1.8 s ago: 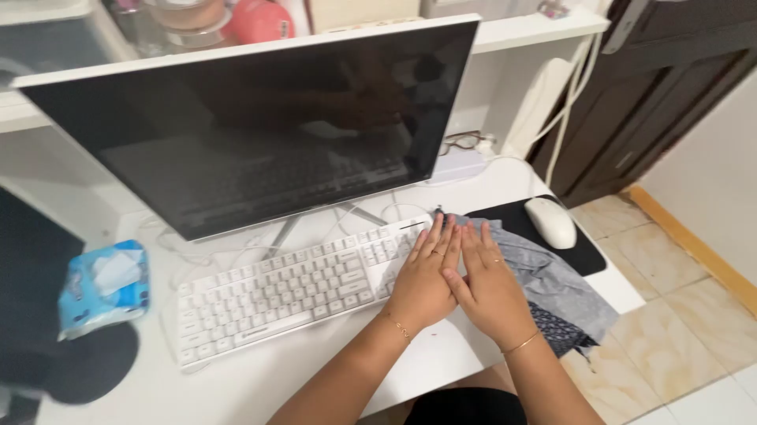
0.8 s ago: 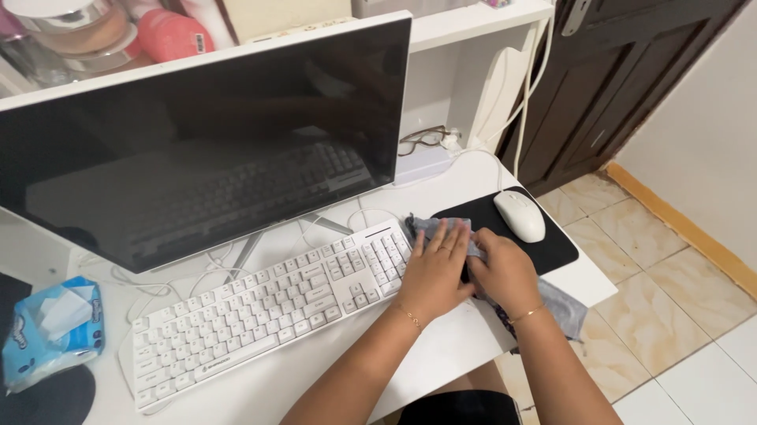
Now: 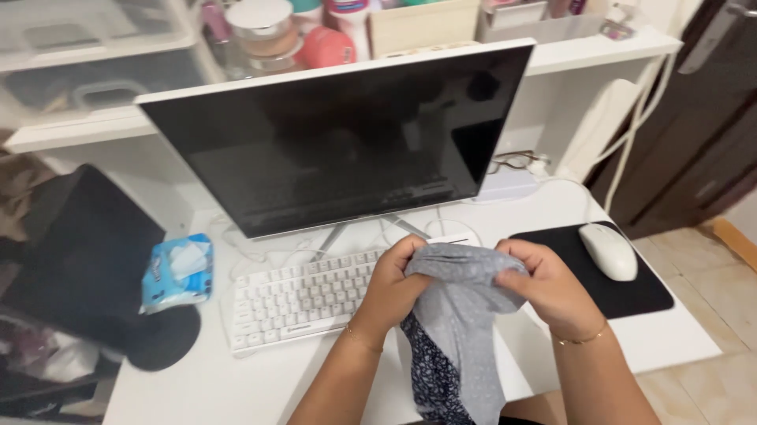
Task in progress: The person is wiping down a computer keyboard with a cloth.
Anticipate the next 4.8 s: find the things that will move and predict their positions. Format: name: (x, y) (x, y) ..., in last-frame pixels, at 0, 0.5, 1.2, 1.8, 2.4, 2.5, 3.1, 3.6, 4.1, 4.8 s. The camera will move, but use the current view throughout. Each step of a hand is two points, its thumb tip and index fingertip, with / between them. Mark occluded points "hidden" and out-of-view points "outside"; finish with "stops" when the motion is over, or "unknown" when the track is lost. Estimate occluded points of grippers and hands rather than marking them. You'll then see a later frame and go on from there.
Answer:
navy floral cloth with grey reverse side: (458, 319) (434, 340) (443, 345) (395, 304) (390, 309) (393, 304) (382, 303) (409, 311) (343, 245) (363, 251)
left hand: (437, 274)/(434, 264) (405, 353)/(429, 334) (385, 320)/(381, 315) (307, 293)/(315, 295) (352, 256)/(374, 248) (351, 257)/(372, 245) (355, 275)/(345, 226) (322, 249)/(364, 239) (262, 237)/(306, 201) (247, 239)/(282, 200)
right hand: (494, 277)/(495, 275) (428, 307)/(417, 269) (466, 300)/(458, 293) (481, 259)/(471, 229) (386, 359)/(415, 283) (400, 319)/(411, 308) (450, 245)/(450, 250) (416, 270)/(409, 253) (402, 294)/(396, 305) (468, 264)/(438, 261)

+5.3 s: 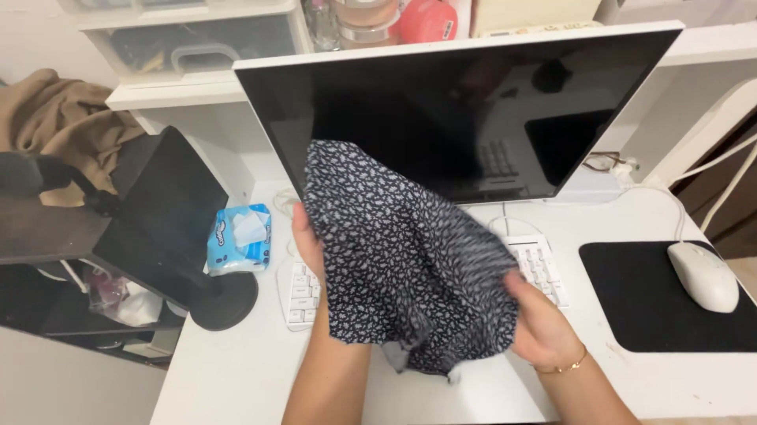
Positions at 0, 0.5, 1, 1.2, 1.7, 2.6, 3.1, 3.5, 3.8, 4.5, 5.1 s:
navy floral cloth with grey reverse side: (408, 257) (421, 247) (447, 237) (453, 234) (452, 226) (477, 289) (480, 287) (453, 250) (470, 254) (487, 266) (450, 315)
left hand: (301, 205)/(338, 183) (284, 214)/(320, 183) (293, 213)/(282, 211) (279, 204)/(283, 191) (284, 209)/(284, 197) (470, 236)/(464, 240) (485, 242)/(483, 242) (398, 196)/(417, 190) (390, 212)/(406, 203) (387, 231)/(410, 195) (380, 329)/(399, 319)
right hand: (505, 280)/(481, 263) (594, 220)/(622, 156) (643, 213)/(641, 170) (667, 190)/(660, 169) (661, 167)/(661, 160) (536, 252)/(494, 235) (498, 246)/(509, 219) (550, 246)/(543, 243) (577, 260)/(637, 262) (611, 252)/(590, 197) (534, 334)/(512, 318)

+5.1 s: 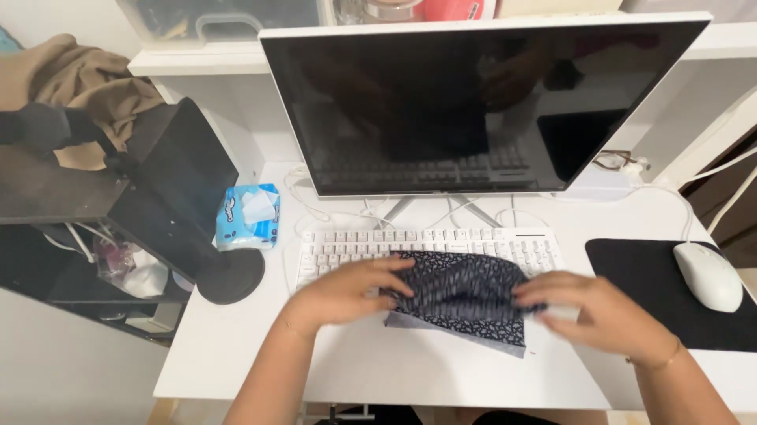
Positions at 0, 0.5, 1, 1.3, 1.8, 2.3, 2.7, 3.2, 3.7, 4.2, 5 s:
navy floral cloth with grey reverse side: (459, 297) (474, 304) (502, 336) (511, 326) (497, 330) (502, 329) (498, 332) (507, 334) (506, 337) (504, 328) (496, 337)
left hand: (389, 307)/(408, 299) (460, 306)/(465, 274) (501, 343)/(500, 346) (498, 353)/(492, 318) (501, 362)/(485, 319) (504, 361)/(488, 319) (506, 362)/(488, 326) (477, 333)/(463, 293) (462, 288)/(437, 237) (462, 293)/(438, 240) (463, 305)/(446, 245)
right hand: (541, 321)/(519, 305) (502, 297)/(511, 293) (498, 327)/(489, 304) (522, 294)/(508, 269) (497, 303)/(484, 289) (492, 285)/(484, 272) (487, 303)/(483, 285) (520, 299)/(514, 280) (524, 296)/(521, 284) (514, 277)/(509, 268) (490, 300)/(479, 289)

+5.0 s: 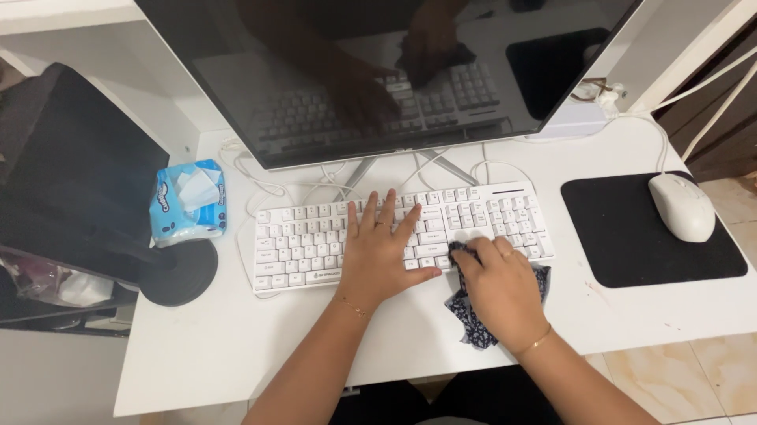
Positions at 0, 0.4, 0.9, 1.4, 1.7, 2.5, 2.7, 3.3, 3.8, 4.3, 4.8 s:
navy floral cloth with grey reverse side: (478, 305) (488, 309) (485, 312) (476, 314) (475, 313) (471, 260) (472, 268) (490, 247) (472, 264) (479, 296) (491, 292)
right hand: (469, 266)/(456, 255) (492, 281)/(480, 265) (483, 281)/(474, 265) (466, 277)/(459, 262) (464, 254)/(455, 245) (448, 195)/(445, 188) (452, 214)/(450, 206) (493, 196)/(490, 192) (455, 211)/(449, 202) (483, 260)/(469, 252) (511, 247)/(496, 233)

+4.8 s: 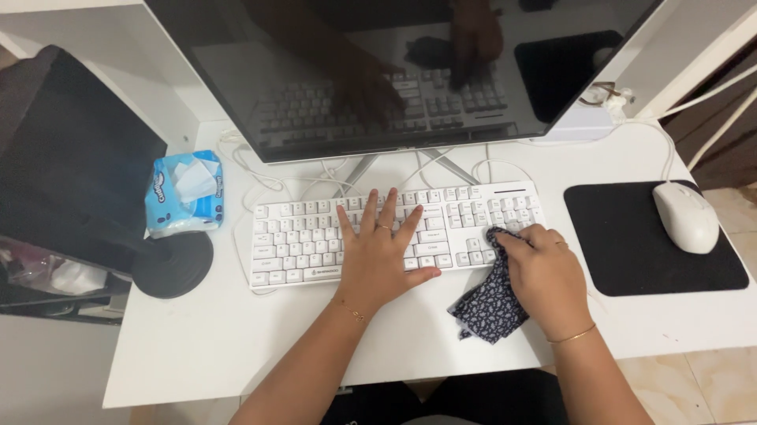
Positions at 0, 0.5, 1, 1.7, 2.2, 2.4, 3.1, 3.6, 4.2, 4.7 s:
navy floral cloth with grey reverse side: (492, 297) (491, 319) (492, 320) (489, 322) (490, 329) (495, 315) (486, 319) (509, 312) (510, 313) (530, 309)
left hand: (438, 273)/(418, 212) (451, 300)/(449, 246) (482, 329)/(459, 274) (484, 322)/(455, 264) (486, 326)/(455, 269) (466, 300)/(449, 253) (345, 261)/(320, 226) stops
right hand: (514, 252)/(499, 238) (508, 281)/(496, 256) (499, 288)/(482, 259) (477, 271)/(472, 253) (481, 281)/(473, 262) (493, 261)/(488, 239) (482, 258)/(476, 247) (527, 266)/(524, 256) (528, 266)/(530, 253) (551, 264)/(551, 251)

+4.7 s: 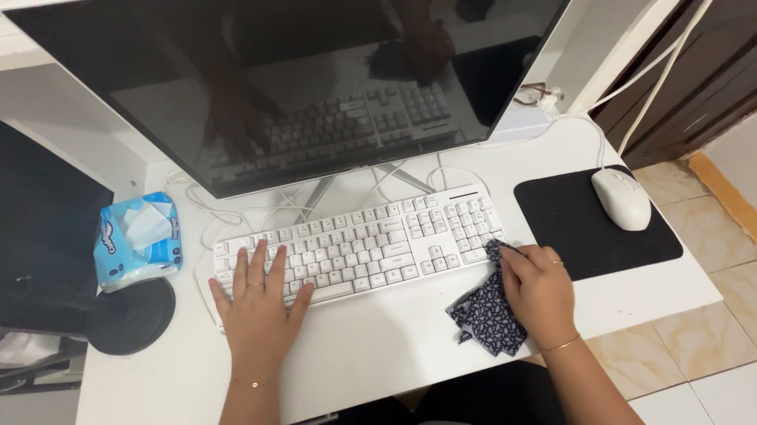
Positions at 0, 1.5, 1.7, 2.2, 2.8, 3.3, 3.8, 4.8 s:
navy floral cloth with grey reverse side: (492, 309) (514, 280) (519, 283) (519, 271) (518, 270) (535, 248) (515, 286) (523, 270)
left hand: (310, 285)/(281, 250) (501, 346)/(478, 285) (502, 346)/(479, 286) (502, 343)/(478, 285) (504, 346)/(481, 287) (503, 345)/(479, 287) (507, 346)/(480, 287) (519, 359)/(479, 285)
right hand: (506, 263)/(504, 251) (502, 224)/(495, 215) (505, 228)/(498, 220) (490, 206)/(484, 198) (469, 213)/(465, 207) (475, 258)/(466, 249) (479, 226)/(474, 216) (504, 204)/(499, 197)

